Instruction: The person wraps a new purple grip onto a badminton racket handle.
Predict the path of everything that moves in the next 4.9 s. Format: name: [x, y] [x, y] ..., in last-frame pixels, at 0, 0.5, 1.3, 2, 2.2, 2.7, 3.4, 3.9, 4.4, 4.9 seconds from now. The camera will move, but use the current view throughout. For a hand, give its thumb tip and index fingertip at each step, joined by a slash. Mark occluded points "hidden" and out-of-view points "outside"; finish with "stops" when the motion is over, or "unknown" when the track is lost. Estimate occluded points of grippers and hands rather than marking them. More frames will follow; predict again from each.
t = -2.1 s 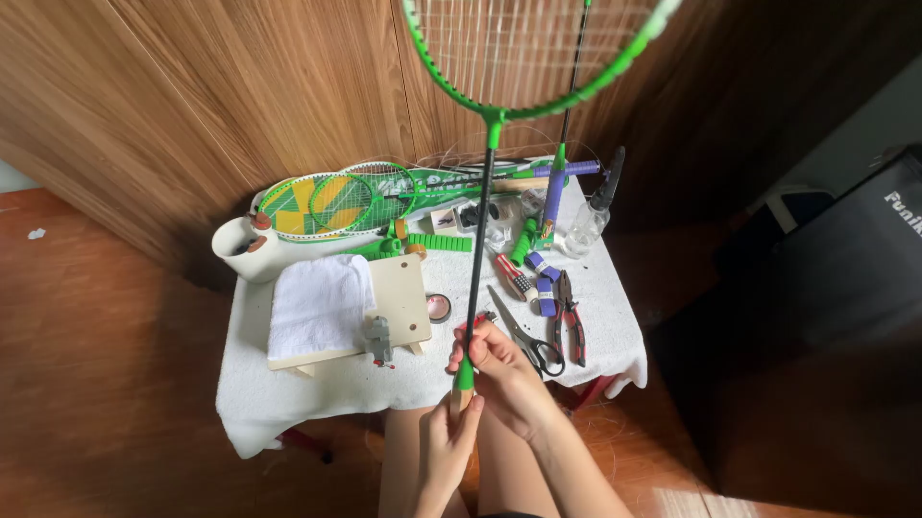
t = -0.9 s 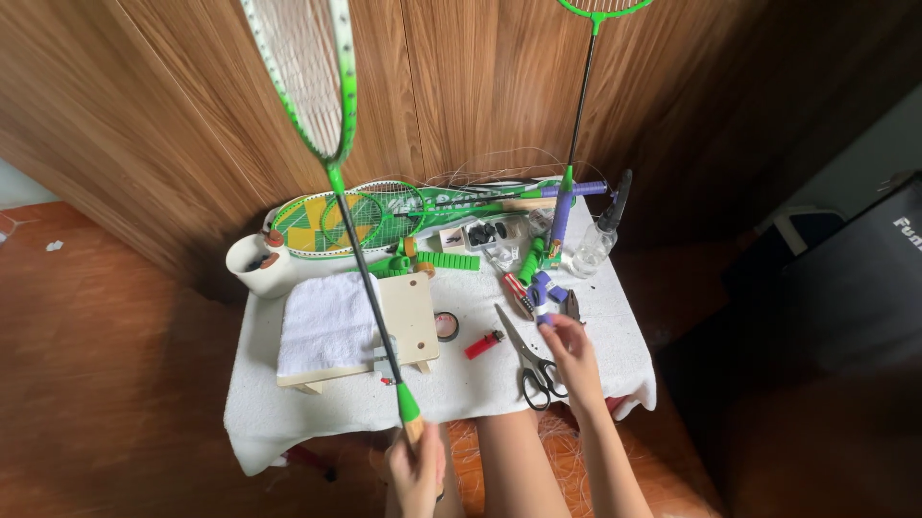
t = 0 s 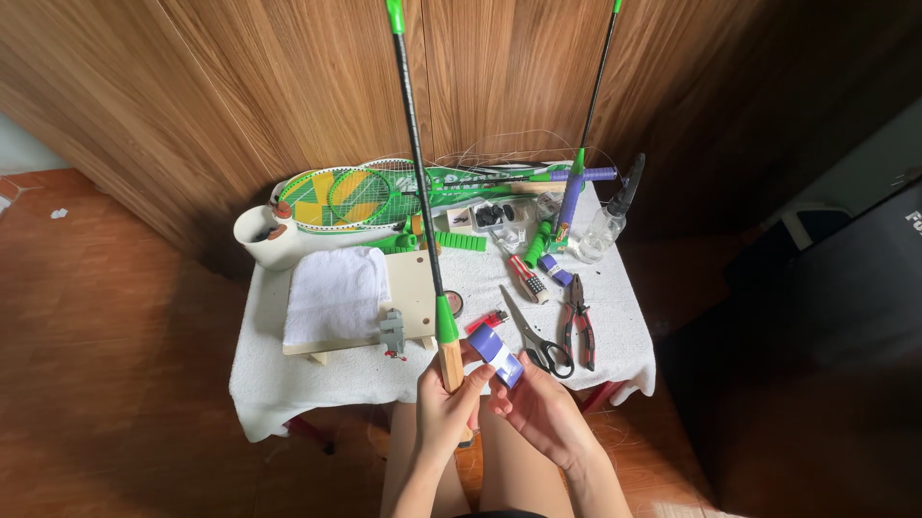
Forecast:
green badminton racket with wooden handle: [421, 180] [368, 178] [385, 199] [380, 199] [385, 195] [399, 187] [396, 185] [339, 209] [369, 205] [373, 194]
purple grip tape: [494, 354] [484, 348] [493, 359] [496, 356] [499, 360] [492, 357] [498, 358] [494, 352] [517, 371] [501, 372]
small clear grip wrapper band: [498, 358] [489, 355] hidden hidden hidden [496, 373] [501, 372] [492, 363] [521, 378] [512, 373]
left hand: [489, 367]/[480, 346] [478, 362]/[470, 355] [494, 379]/[480, 374] [486, 374]/[483, 375] [482, 373]/[479, 362] [490, 372]/[489, 353] [496, 374]/[490, 362] [499, 363]/[481, 352] [487, 369]/[475, 338] [505, 382]/[484, 349]
right hand: [529, 355]/[508, 374] [492, 380]/[503, 356] [498, 383]/[507, 369] [498, 383]/[502, 371] [501, 389]/[505, 380] [508, 385]/[506, 370] [516, 377]/[511, 373] [513, 372]/[507, 371] [536, 360]/[532, 358] [529, 369]/[528, 361]

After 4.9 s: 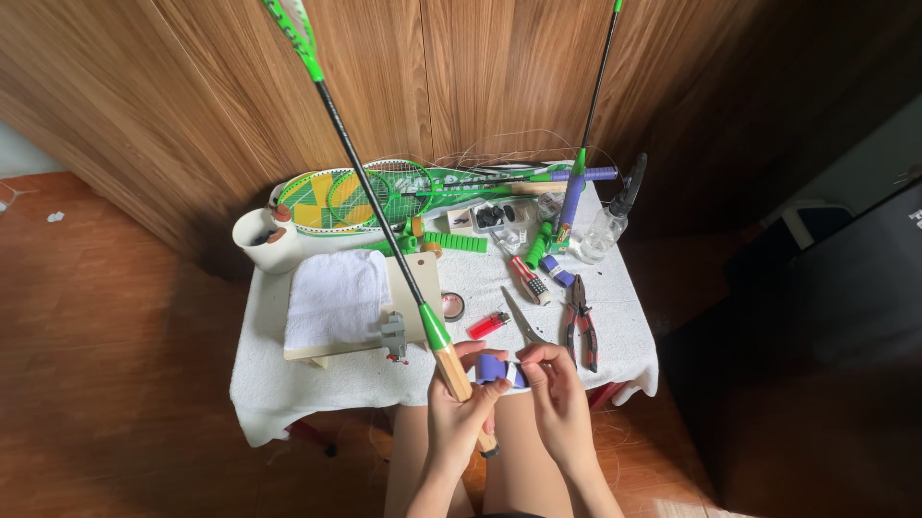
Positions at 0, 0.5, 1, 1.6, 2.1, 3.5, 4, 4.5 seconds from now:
green badminton racket with wooden handle: [370, 194] [290, 206] [258, 246] [415, 230] [470, 245] [497, 244] [495, 254] [489, 248]
purple grip tape: [500, 371] [465, 357] [424, 361] [473, 414] [492, 443] [515, 435] [503, 429] [505, 425]
small clear grip wrapper band: [511, 373] [478, 363] [553, 337] [507, 265] [481, 300] stops
left hand: [505, 381]/[483, 349] [458, 353]/[436, 335] [407, 353]/[397, 341] [470, 411]/[459, 387] [495, 445]/[486, 410] [523, 443]/[508, 409] [516, 438]/[500, 404] [515, 431]/[500, 402]
right hand: [529, 368]/[527, 360] [522, 405]/[523, 411] [565, 329]/[572, 321] [515, 290]/[520, 277] [502, 269]/[500, 257] [480, 331]/[459, 316] [487, 294]/[476, 302] [490, 244]/[473, 245]

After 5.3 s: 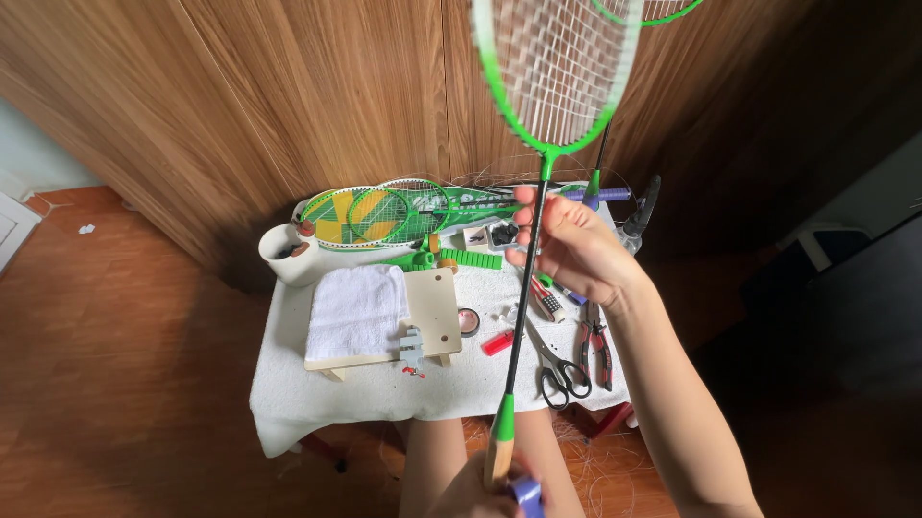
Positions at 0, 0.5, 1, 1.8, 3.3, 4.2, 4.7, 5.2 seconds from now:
green badminton racket with wooden handle: [526, 285] [517, 296] [495, 257] [389, 155] [364, 110] [86, 62] [125, 39] [165, 31]
purple grip tape: [527, 496] [496, 508] [512, 495] [487, 343] [491, 358] [474, 333] [448, 320] [431, 303]
left hand: [527, 516]/[525, 469] outside/[507, 503] outside/[513, 485] [475, 341]/[468, 315] [467, 310]/[458, 312] [267, 162]/[256, 167] [283, 146]/[266, 151] [281, 109]/[269, 112]
right hand: [546, 203]/[519, 199] [541, 190]/[521, 195] [497, 251]/[459, 224] [513, 361]/[503, 329] [533, 424]/[511, 367] unknown

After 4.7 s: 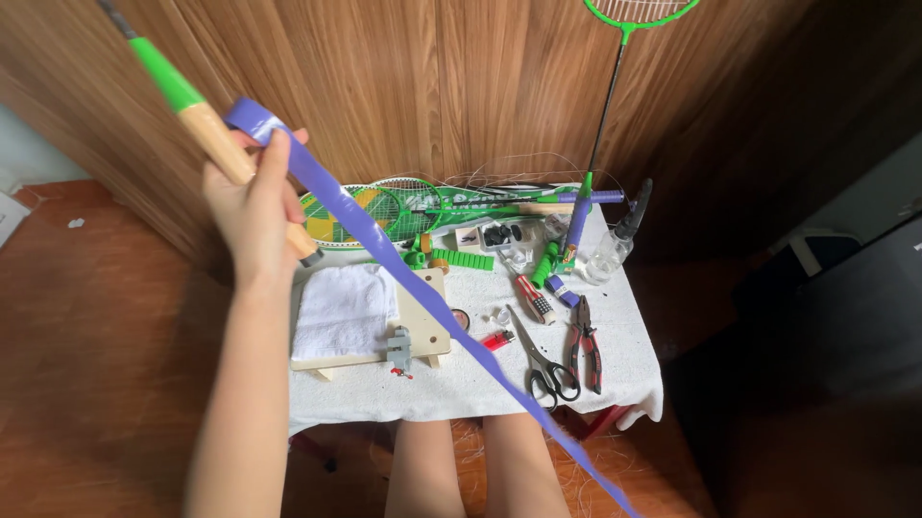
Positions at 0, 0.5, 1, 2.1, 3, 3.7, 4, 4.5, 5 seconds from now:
green badminton racket with wooden handle: [118, 20] [160, 13] outside [467, 156] [494, 170] [459, 170] [463, 170] [503, 177] [543, 174]
purple grip tape: [439, 314] [423, 297] [425, 313] [536, 380] [483, 366] [471, 367] [472, 366] [465, 372] [490, 366]
left hand: [277, 135]/[260, 139] [277, 97]/[264, 99] [333, 105]/[316, 104] [452, 360]/[459, 337] [426, 373]/[472, 361] [439, 362]/[462, 350] [440, 361]/[465, 352] [439, 368]/[475, 403] [460, 350]/[521, 401]

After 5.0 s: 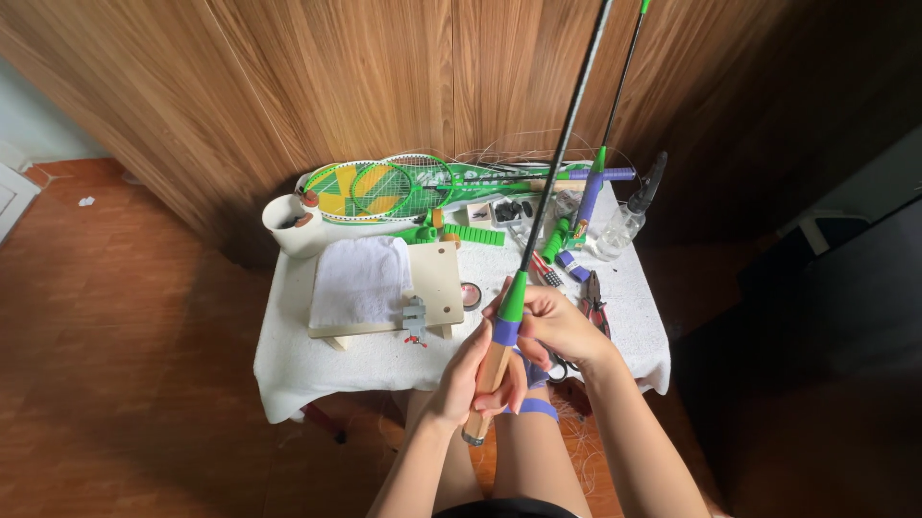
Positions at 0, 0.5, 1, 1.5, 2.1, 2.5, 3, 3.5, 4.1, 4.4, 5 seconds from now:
green badminton racket with wooden handle: [562, 144] [537, 122] [563, 138] [504, 133] [527, 141] [486, 135] [506, 140] [509, 119] [503, 125] [533, 132] [517, 139]
purple grip tape: [507, 334] [522, 304] [505, 325] [502, 328] [497, 334] [493, 341] [495, 353] [510, 317] [494, 324] [500, 341] [510, 316]
left hand: [479, 318]/[538, 367] [504, 325]/[502, 302] [494, 340]/[493, 309] [483, 336]/[506, 341] [504, 346]/[500, 328] [499, 347]/[498, 334] [514, 367]/[517, 337] [521, 357]/[518, 322] [483, 347]/[497, 370] [486, 360]/[503, 391] [481, 337]/[513, 359]
right hand: [513, 328]/[490, 318] [500, 309]/[513, 295] [501, 339]/[500, 301] [514, 332]/[508, 313] [511, 339]/[506, 332] [503, 345]/[501, 342] [506, 353]/[514, 325] [501, 327]/[505, 316] [509, 328]/[503, 320] [504, 338]/[500, 327] [497, 328]/[503, 313]

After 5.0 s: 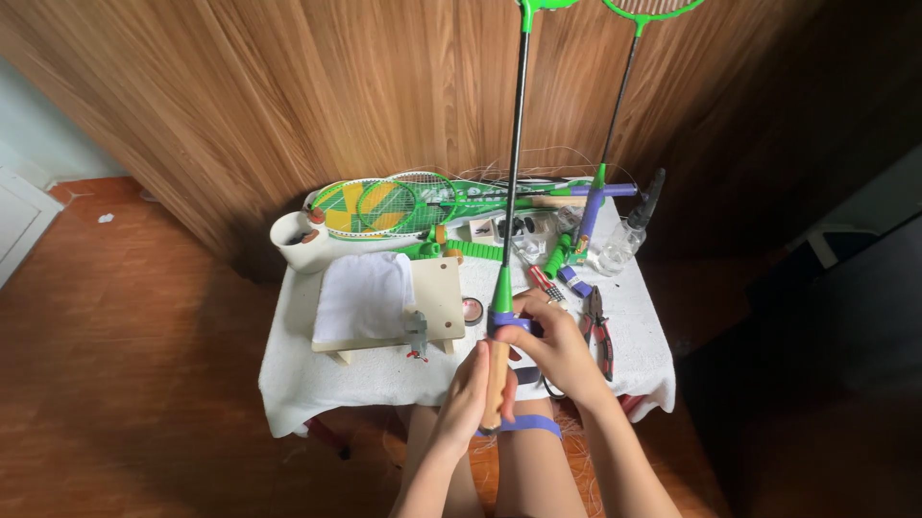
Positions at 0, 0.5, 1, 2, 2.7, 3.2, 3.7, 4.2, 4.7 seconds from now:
green badminton racket with wooden handle: [516, 151] [503, 146] [514, 152] [497, 142] [519, 148] [521, 136] [518, 142] [490, 143] [506, 143]
purple grip tape: [509, 324] [501, 332] [502, 349] [497, 342] [504, 357] [516, 333] [508, 339] [500, 340] [504, 346]
left hand: [481, 345]/[513, 367] [479, 344]/[500, 378] [474, 352]/[503, 404] [475, 348]/[501, 385] [470, 352]/[505, 411] [480, 344]/[521, 382] [483, 347]/[497, 394] [468, 343]/[509, 385] [472, 344]/[508, 403]
right hand: [495, 336]/[502, 320] [511, 336]/[517, 343] [521, 344]/[515, 340] [500, 352]/[503, 345] [529, 355]/[497, 343] [507, 348]/[508, 332] [516, 348]/[528, 351] [517, 339]/[525, 346] [513, 354]/[487, 338]

